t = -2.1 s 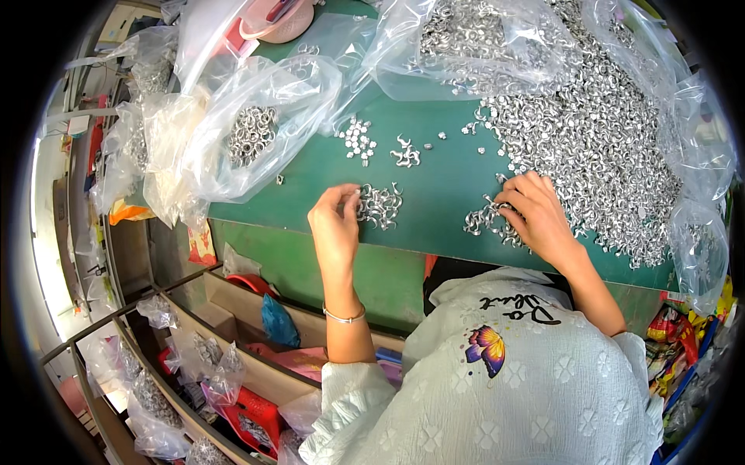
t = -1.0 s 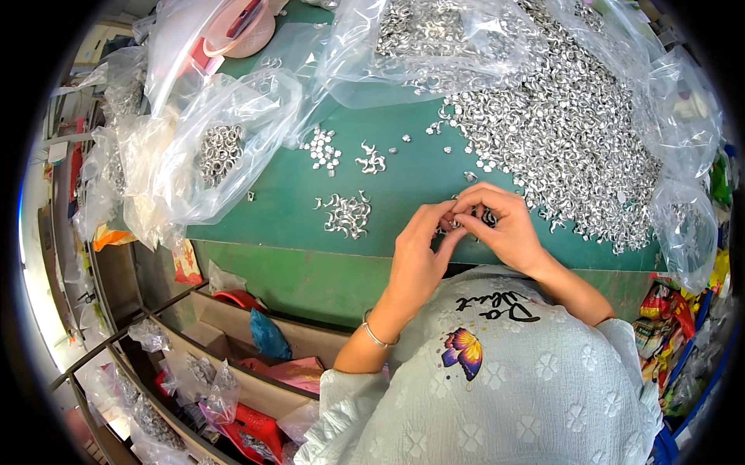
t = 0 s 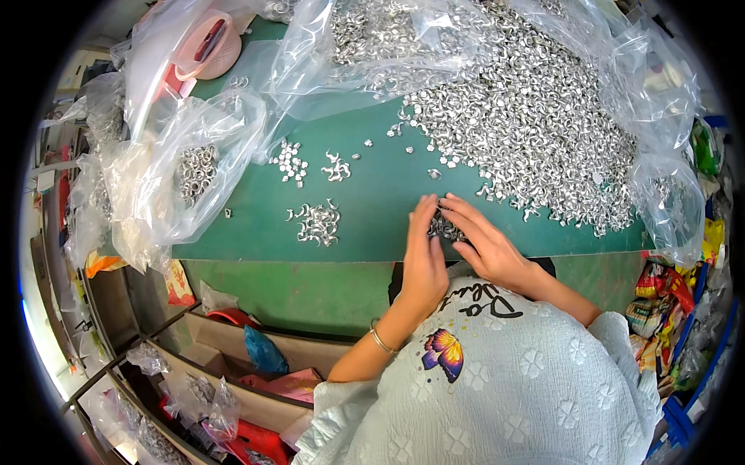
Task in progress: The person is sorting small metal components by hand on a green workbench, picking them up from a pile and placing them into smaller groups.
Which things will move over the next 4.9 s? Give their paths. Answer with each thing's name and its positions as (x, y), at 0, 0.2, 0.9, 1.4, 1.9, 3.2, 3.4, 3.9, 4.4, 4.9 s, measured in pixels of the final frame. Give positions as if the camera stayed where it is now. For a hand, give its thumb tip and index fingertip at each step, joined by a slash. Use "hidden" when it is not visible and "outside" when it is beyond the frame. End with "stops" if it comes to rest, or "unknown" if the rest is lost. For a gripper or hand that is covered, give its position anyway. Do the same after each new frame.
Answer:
bunch of curved silver metal parts: (446, 226) (439, 224) (428, 260) (422, 280) (508, 103) hidden hidden hidden hidden hidden
left hand: (434, 238)/(434, 203) (426, 275)/(439, 262) (436, 238)/(458, 246) (426, 257)/(439, 269) (510, 75)/(520, 70) (484, 130)/(501, 105) (323, 224)/(320, 207) (327, 221)/(307, 200) (352, 249)/(373, 246) (346, 240)/(368, 235)
right hand: (455, 245)/(444, 210) (440, 247)/(425, 205) (447, 301)/(437, 291) (494, 240)/(490, 235) (525, 216)/(519, 211) (499, 215)/(495, 209) (474, 220)/(466, 215) (344, 205)/(323, 185) (323, 245)/(308, 229) (362, 290)/(339, 275)

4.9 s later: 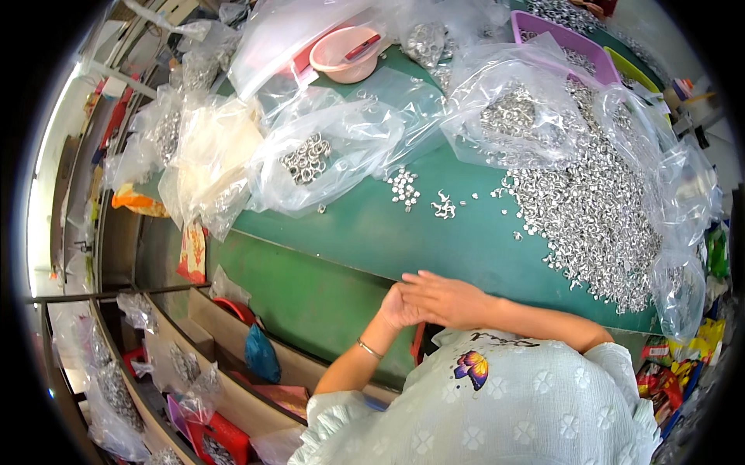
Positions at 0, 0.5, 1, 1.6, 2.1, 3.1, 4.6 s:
small bunch of silver metal hooks: (443, 206) (443, 206) (443, 206) (443, 206) (447, 234) (453, 293) hidden
left hand: (406, 274)/(431, 275) (435, 294)/(448, 291) (480, 116)/(486, 113) (412, 251)/(412, 237) (448, 305)/(465, 317) (451, 280)/(464, 268) (662, 297)/(667, 286)
right hand: (420, 319)/(404, 300) (432, 325)/(423, 320) (537, 265)/(527, 249) (501, 250)/(492, 238) (430, 260)/(426, 223) (520, 279)/(512, 271) (586, 307)/(593, 295)

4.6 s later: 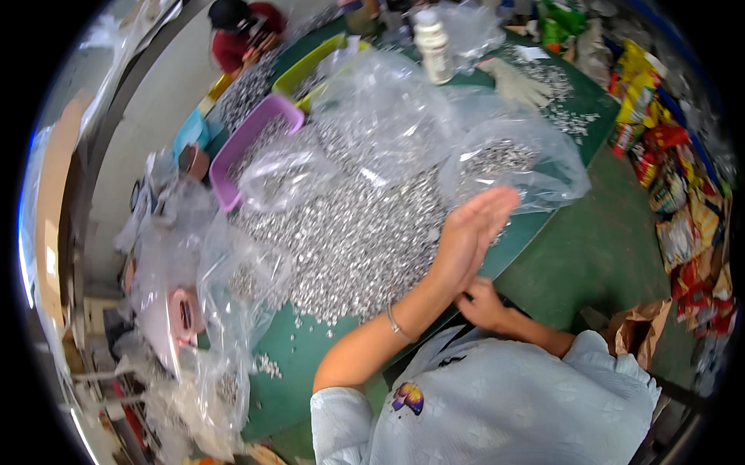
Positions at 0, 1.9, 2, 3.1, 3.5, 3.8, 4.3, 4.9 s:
left hand: (489, 213)/(494, 184) (346, 325)/(336, 312) (343, 325)/(332, 313) (378, 331)/(367, 324) unknown
right hand: (451, 295)/(442, 283) (365, 318)/(341, 305) (362, 319)/(339, 307) (342, 315)/(314, 294) (321, 312)/(303, 292) (299, 299)/(295, 290) (341, 361)/(318, 355) (314, 308)/(302, 297)

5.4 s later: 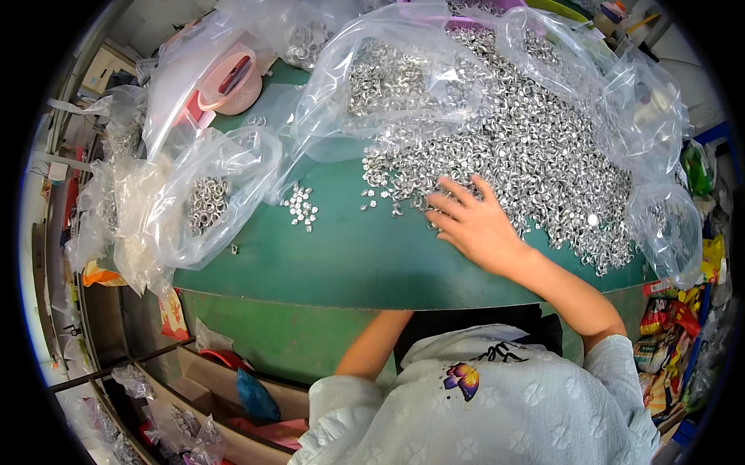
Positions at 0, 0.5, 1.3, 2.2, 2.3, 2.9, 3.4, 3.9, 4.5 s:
right hand: (441, 237)/(428, 213) (451, 254)/(444, 221) (441, 270)/(432, 244) (498, 250)/(495, 227) (487, 253)/(484, 228) (456, 241)/(448, 218) (447, 245)/(435, 218) (433, 236)/(419, 214) (423, 263)/(405, 233)

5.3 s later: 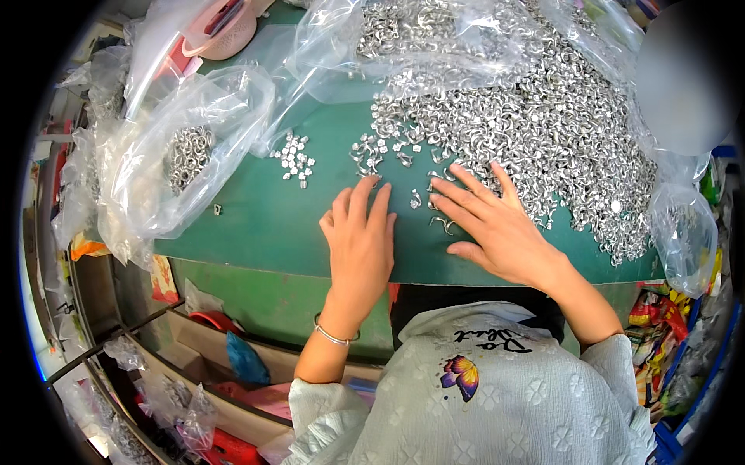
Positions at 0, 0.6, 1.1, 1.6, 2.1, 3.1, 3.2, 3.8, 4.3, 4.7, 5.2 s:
small cluster of curved silver pieces: hidden (445, 233) (445, 233) (445, 233) (445, 233) (410, 236) (397, 234) (397, 234) (397, 234) (390, 233) (355, 232)
left hand: (391, 217)/(388, 187) (405, 245)/(408, 215) (400, 219)/(411, 195) (384, 250)/(390, 233) (420, 254)/(421, 232) (412, 252)/(399, 225) (398, 251)/(377, 225) (412, 272)/(409, 259) (473, 270)/(476, 254) (404, 251)/(405, 229) (367, 227)/(354, 211)
right hand: (451, 253)/(434, 201) (469, 245)/(454, 190) (449, 223)/(433, 183) (485, 248)/(466, 215) (487, 258)/(477, 224) (484, 284)/(477, 243) (471, 279)/(462, 238) (422, 281)/(409, 224) (517, 258)/(517, 226) (489, 268)/(487, 247) (435, 242)/(428, 219)

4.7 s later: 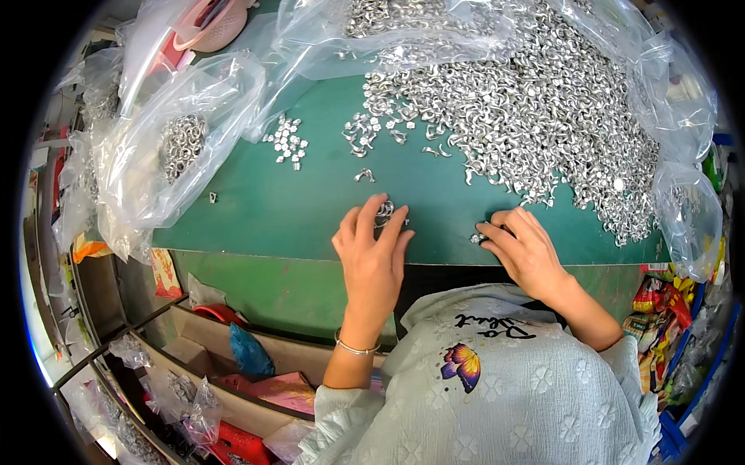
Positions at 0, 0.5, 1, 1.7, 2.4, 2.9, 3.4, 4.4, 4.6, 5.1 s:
small cluster of curved silver pieces: (385, 215) (349, 215) hidden hidden (317, 208) stops
left hand: (400, 232)/(400, 210) (362, 210)/(347, 194) (386, 206)/(376, 187) (339, 196)/(330, 175) (370, 215)/(377, 196) (458, 252)/(467, 236) (461, 249)/(469, 235) (457, 249)/(469, 225) (455, 243)/(468, 224) (483, 234)/(492, 213)
right hand: (488, 248)/(485, 226) (432, 222)/(422, 198) (453, 230)/(451, 216) (426, 215)/(395, 192) (465, 188)/(451, 168) (450, 199)/(440, 186) (455, 208)/(441, 189) (508, 243)/(504, 217) (507, 243)/(505, 219) (512, 244)/(515, 219)

